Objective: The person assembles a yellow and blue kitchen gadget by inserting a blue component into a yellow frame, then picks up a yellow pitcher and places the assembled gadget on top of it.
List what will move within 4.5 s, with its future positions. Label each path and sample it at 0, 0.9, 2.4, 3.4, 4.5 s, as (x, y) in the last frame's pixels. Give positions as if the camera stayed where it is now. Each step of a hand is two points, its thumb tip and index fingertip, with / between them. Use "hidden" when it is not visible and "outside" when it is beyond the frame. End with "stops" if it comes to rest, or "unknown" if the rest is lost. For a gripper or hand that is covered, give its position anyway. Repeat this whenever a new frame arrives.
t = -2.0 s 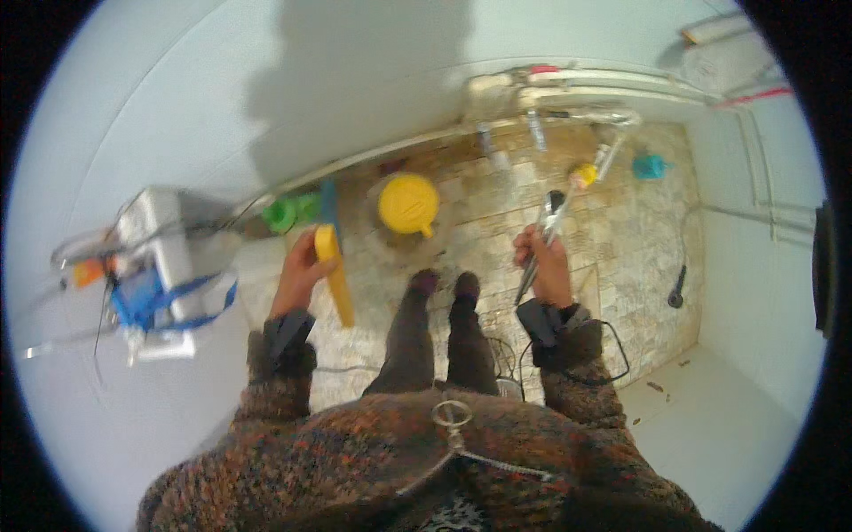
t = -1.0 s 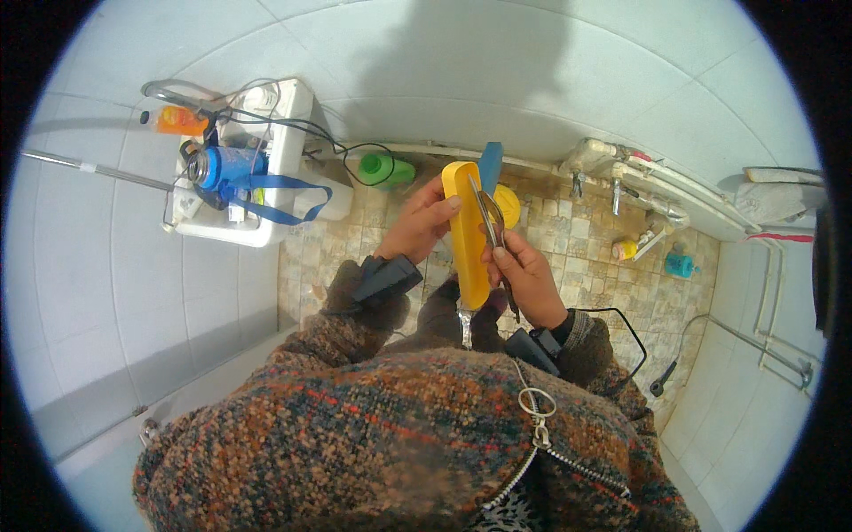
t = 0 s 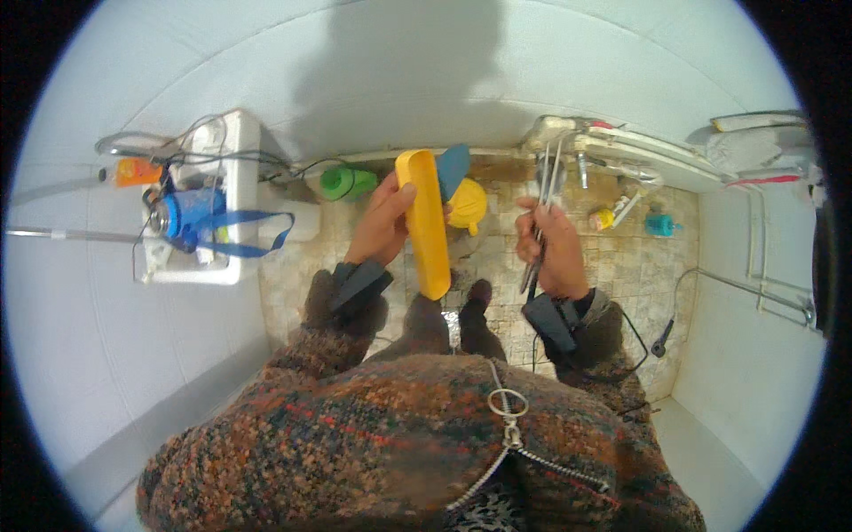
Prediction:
yellow plastic cutlery case tray: (425, 223) (450, 227) (453, 226) (439, 229) (448, 231)
blue plastic cutlery case cover: (453, 170) (493, 183) (484, 206) (469, 200) (478, 208)
bunch of metal cutlery (spoon and chopsticks): (542, 218) (472, 249) (444, 253) (435, 249) (448, 233)
left hand: (409, 185)/(424, 170) (440, 183)/(463, 182) (451, 198)/(460, 186) (431, 187)/(446, 181) (450, 195)/(461, 188)
right hand: (542, 207)/(526, 200) (472, 241)/(458, 241) (458, 251)/(455, 234) (451, 295)/(461, 258) (458, 272)/(454, 260)

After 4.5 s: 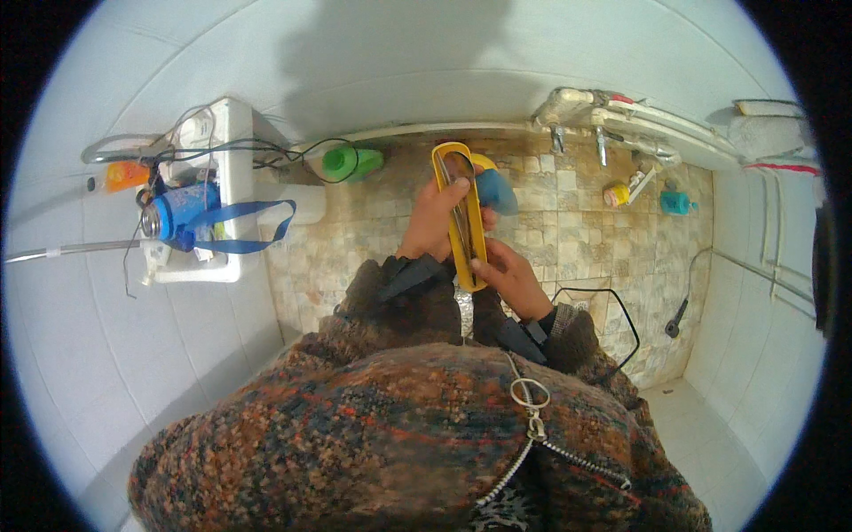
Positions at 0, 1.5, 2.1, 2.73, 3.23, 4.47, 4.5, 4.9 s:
yellow plastic cutlery case tray: (462, 217) (486, 230) (501, 233) (511, 236) (548, 231) (505, 213) (505, 213) (506, 205)
blue plastic cutlery case cover: (495, 192) (513, 179) (534, 183) (483, 159) (485, 159) (465, 201) (470, 197) (485, 191)
bunch of metal cutlery (spoon and chopsticks): (462, 219) (485, 231) (499, 237) (508, 238) (545, 232) (499, 215) stops
left hand: (464, 178)/(475, 169) (486, 178)/(490, 160) (511, 182)/(509, 164) (463, 165)/(466, 145) (428, 158)/(428, 130) (428, 232)/(440, 228) (431, 234)/(443, 229) (460, 255)/(469, 194)
right hand: (474, 261)/(469, 247) (493, 246)/(477, 238) (501, 247)/(488, 240) (512, 244)/(500, 234) (547, 234)/(538, 225) (502, 209)/(490, 203) (497, 212)/(486, 207) (495, 208)/(484, 194)

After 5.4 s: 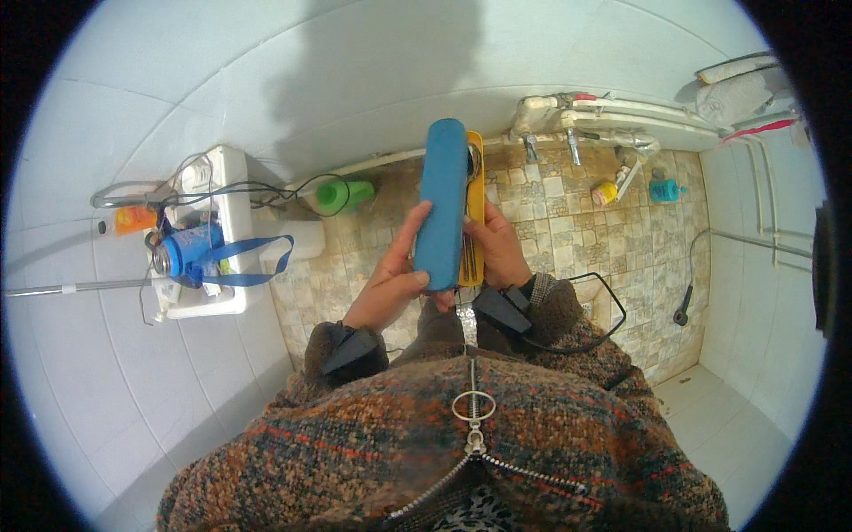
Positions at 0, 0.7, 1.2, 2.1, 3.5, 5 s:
yellow plastic cutlery case tray: (475, 209) (465, 129) (478, 259) hidden (460, 139) (464, 182)
blue plastic cutlery case cover: (442, 205) (464, 212) (466, 204) (461, 193) (435, 185) (439, 183)
left hand: (428, 280)/(425, 210) (448, 278)/(439, 218) (442, 267)/(432, 215) (441, 261)/(437, 231) (446, 262)/(415, 210) (435, 267)/(405, 208)
right hand: (464, 217)/(458, 199) (469, 219)/(463, 194) (474, 213)/(465, 192) (473, 195)/(454, 186) (446, 190)/(435, 183) (472, 186)/(443, 180)

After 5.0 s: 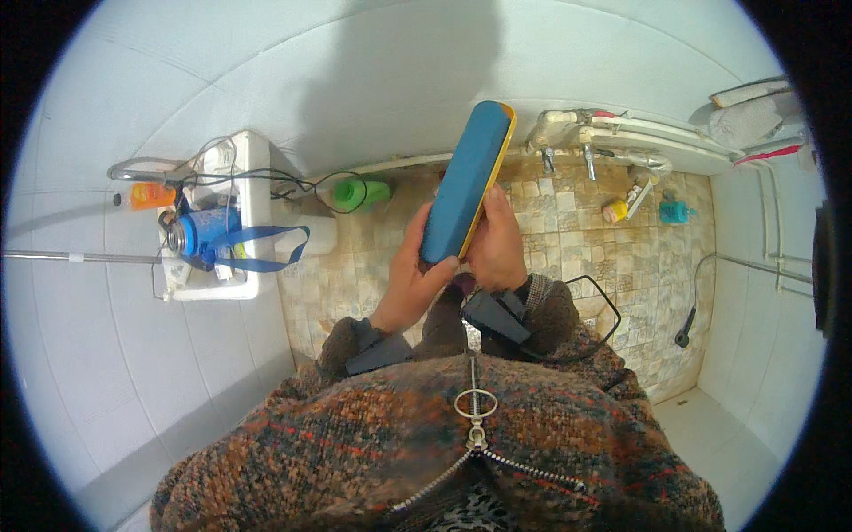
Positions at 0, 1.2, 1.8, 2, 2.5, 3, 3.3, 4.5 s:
left hand: (457, 263)/(430, 204) (443, 252)/(420, 211) (443, 249)/(418, 205) (447, 253)/(422, 206) (459, 264)/(434, 214) (467, 267)/(444, 221) (464, 263)/(445, 219) (462, 255)/(443, 222)
right hand: (496, 188)/(469, 180) (477, 204)/(481, 172) (469, 206)/(477, 172) (470, 204)/(473, 169) (446, 233)/(462, 179) (446, 236)/(468, 182) (463, 221)/(470, 176) (478, 203)/(471, 176)

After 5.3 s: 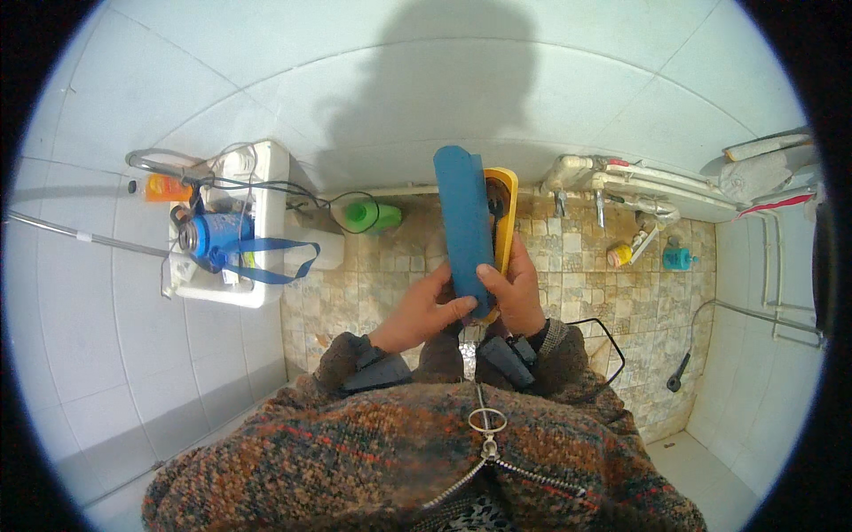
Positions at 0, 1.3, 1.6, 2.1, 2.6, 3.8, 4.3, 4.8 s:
yellow plastic cutlery case tray: (503, 237) (467, 320) (464, 278) (469, 247) (480, 260) hidden (464, 258) (461, 260)
blue plastic cutlery case cover: (466, 229) (449, 337) (437, 293) (457, 272) (468, 282) (458, 281) (453, 286) (450, 287)
bunch of metal cutlery (spoon and chopsticks): (495, 213) (444, 304) (410, 260) (549, 284) hidden hidden hidden hidden
left hand: (473, 304)/(470, 272) (421, 301)/(434, 277) (382, 260)/(393, 237) (386, 249)/(396, 227) (407, 259)/(417, 246) (385, 251)/(399, 241) (378, 253)/(387, 234) (374, 257)/(378, 236)
right hand: (479, 268)/(491, 227) (481, 351)/(457, 315) (531, 317)/(503, 268) (531, 303)/(518, 240) (554, 307)/(524, 254) (549, 261)/(489, 253) (519, 316)/(493, 255) (502, 327)/(495, 263)

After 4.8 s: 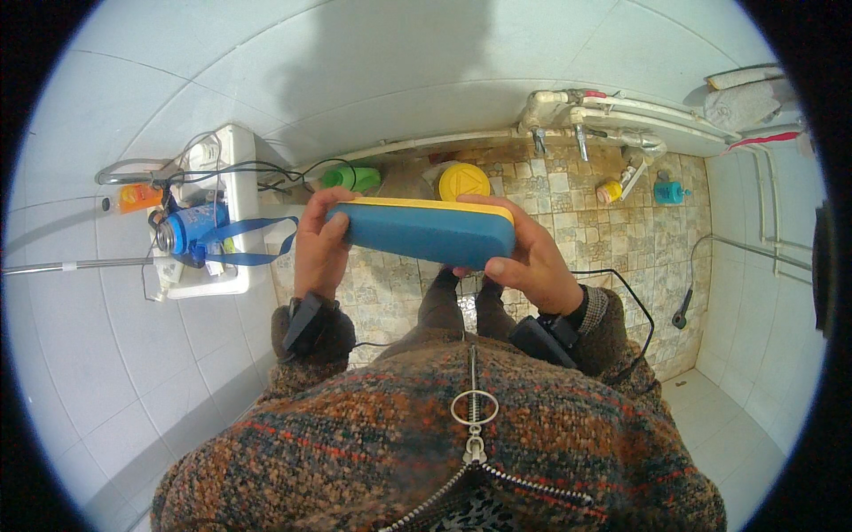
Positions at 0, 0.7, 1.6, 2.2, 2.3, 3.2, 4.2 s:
yellow plastic cutlery case tray: (433, 203) (426, 208) (434, 219) (438, 217) (439, 213) (444, 231) (445, 224)
blue plastic cutlery case cover: (425, 234) (424, 236) (431, 246) (426, 236) (425, 233) (422, 252) (421, 247)
left hand: (343, 216)/(345, 195) (345, 229)/(343, 209) (367, 243)/(371, 219) (381, 203)/(362, 170) (391, 204)/(362, 167) (434, 228)/(408, 158) (429, 224)/(404, 153)
right hand: (483, 268)/(468, 201) (494, 254)/(481, 203) (512, 248)/(497, 216) (464, 285)/(455, 247) (462, 284)/(453, 247) (446, 265)/(430, 247) (450, 256)/(443, 219)

